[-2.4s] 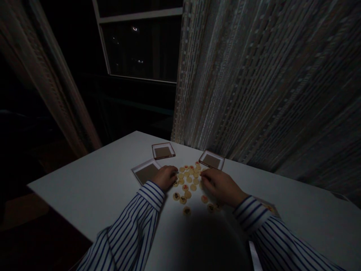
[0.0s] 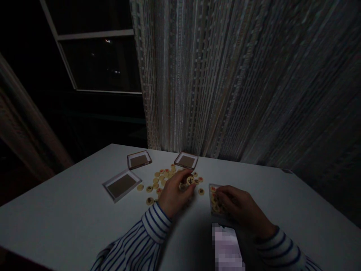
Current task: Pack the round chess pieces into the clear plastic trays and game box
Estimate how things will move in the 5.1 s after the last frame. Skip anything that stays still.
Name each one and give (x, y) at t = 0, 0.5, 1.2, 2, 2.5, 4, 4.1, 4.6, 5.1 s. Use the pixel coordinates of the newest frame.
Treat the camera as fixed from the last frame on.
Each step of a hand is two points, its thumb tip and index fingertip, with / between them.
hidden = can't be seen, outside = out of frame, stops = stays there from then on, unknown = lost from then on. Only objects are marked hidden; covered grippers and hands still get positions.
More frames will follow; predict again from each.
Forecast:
round wooden chess piece with dark character: (190, 181) (207, 184) (212, 191) (215, 199) (216, 198) hidden hidden hidden hidden
left hand: (193, 184)/(192, 171) (211, 187)/(211, 174) (215, 193)/(215, 185) (217, 201)/(221, 195) (219, 201)/(220, 195) (224, 198)/(222, 196) (224, 198)/(222, 196) (223, 196)/(223, 198) (226, 199)/(227, 196)
right hand: (219, 194)/(215, 193) (233, 193)/(228, 193) (240, 196)/(235, 194) (242, 200)/(238, 197) (235, 203)/(231, 203) (232, 207)/(229, 202) (231, 207)/(230, 202) (234, 206)/(230, 201) (232, 208)/(229, 197)

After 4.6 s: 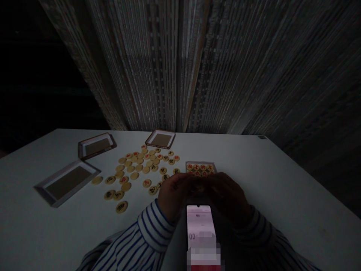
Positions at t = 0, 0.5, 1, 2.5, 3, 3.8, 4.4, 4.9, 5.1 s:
left hand: (194, 178)/(196, 178) (197, 181)/(199, 176) (199, 183)/(201, 178) (185, 185)/(190, 177) stops
right hand: (206, 187)/(201, 183) (204, 189)/(200, 178) (203, 188)/(200, 177) (219, 180)/(215, 171) (218, 183)/(215, 177) (218, 184)/(214, 180) stops

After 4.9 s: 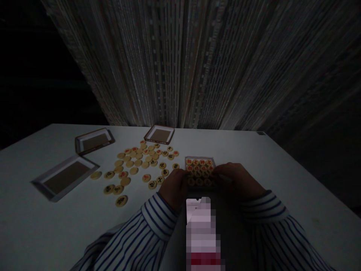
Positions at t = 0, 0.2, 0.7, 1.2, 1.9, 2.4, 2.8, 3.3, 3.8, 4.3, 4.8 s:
left hand: (183, 179)/(190, 174) (184, 179)/(190, 175) (184, 179)/(191, 176) (184, 178)/(190, 175) (184, 179)/(190, 175) (184, 178)/(189, 173) (183, 179)/(190, 173) (184, 179)/(189, 172) (184, 179)/(189, 172) (182, 172)/(183, 174) (181, 178)/(182, 178)
right hand: (218, 178)/(213, 176) (218, 178)/(213, 176) (218, 178)/(212, 175) (217, 177)/(211, 174) (219, 175)/(214, 172) (219, 172)/(213, 170) (220, 172)/(214, 170) (219, 173)/(213, 171) (220, 172)/(215, 169) (222, 166)/(217, 164) (222, 168)/(216, 167)

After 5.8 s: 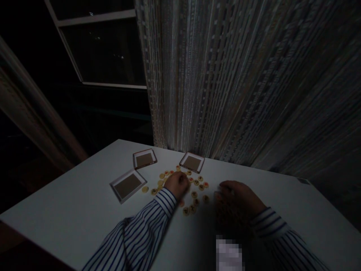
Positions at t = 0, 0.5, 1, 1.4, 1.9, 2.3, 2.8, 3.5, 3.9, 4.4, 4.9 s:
round wooden chess piece with dark character: (189, 173) (189, 173) (189, 171) (190, 171) (190, 168) (192, 169) (198, 172) (210, 185) (218, 193) (229, 202) (230, 205)
left hand: (186, 180)/(187, 179) (185, 174)/(185, 169) (185, 172)/(189, 169) (185, 172)/(189, 168) (185, 169)/(188, 164) (188, 169)/(189, 165) (193, 172)/(193, 168) (208, 186)/(209, 182) (218, 197)/(216, 190) (229, 207)/(227, 200) (229, 211)/(228, 205)
right hand: (223, 189)/(219, 188) (195, 174)/(197, 176) (191, 174)/(194, 173) (190, 173)/(193, 173) (191, 169)/(193, 171) (193, 171)/(194, 171) (199, 176)/(197, 172) (213, 191)/(207, 181) (221, 198)/(216, 188) (229, 209)/(225, 197) (231, 213)/(226, 204)

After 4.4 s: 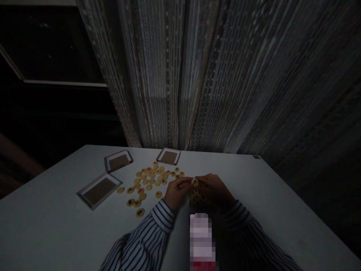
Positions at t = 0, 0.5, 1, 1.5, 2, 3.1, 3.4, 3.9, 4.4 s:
left hand: (194, 185)/(193, 181) (196, 189)/(196, 185) (191, 190)/(194, 187) (189, 192)/(193, 187) (189, 192)/(192, 188) stops
right hand: (195, 188)/(193, 179) (197, 191)/(195, 185) (208, 191)/(205, 186) (215, 189)/(211, 182) (216, 188)/(212, 182) (213, 189)/(212, 187) stops

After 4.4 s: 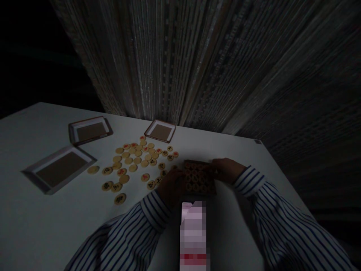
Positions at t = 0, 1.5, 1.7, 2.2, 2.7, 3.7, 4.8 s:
left hand: (184, 178)/(186, 176) (183, 185)/(186, 177) (184, 192)/(186, 179) (182, 191)/(186, 179) (183, 190)/(188, 181) (184, 189)/(188, 181) (156, 201)/(161, 196)
right hand: (211, 175)/(208, 173) (218, 191)/(217, 175) (216, 197)/(215, 178) (214, 195)/(212, 179) (213, 193)/(211, 180) (217, 191)/(216, 181) (209, 181)/(206, 179)

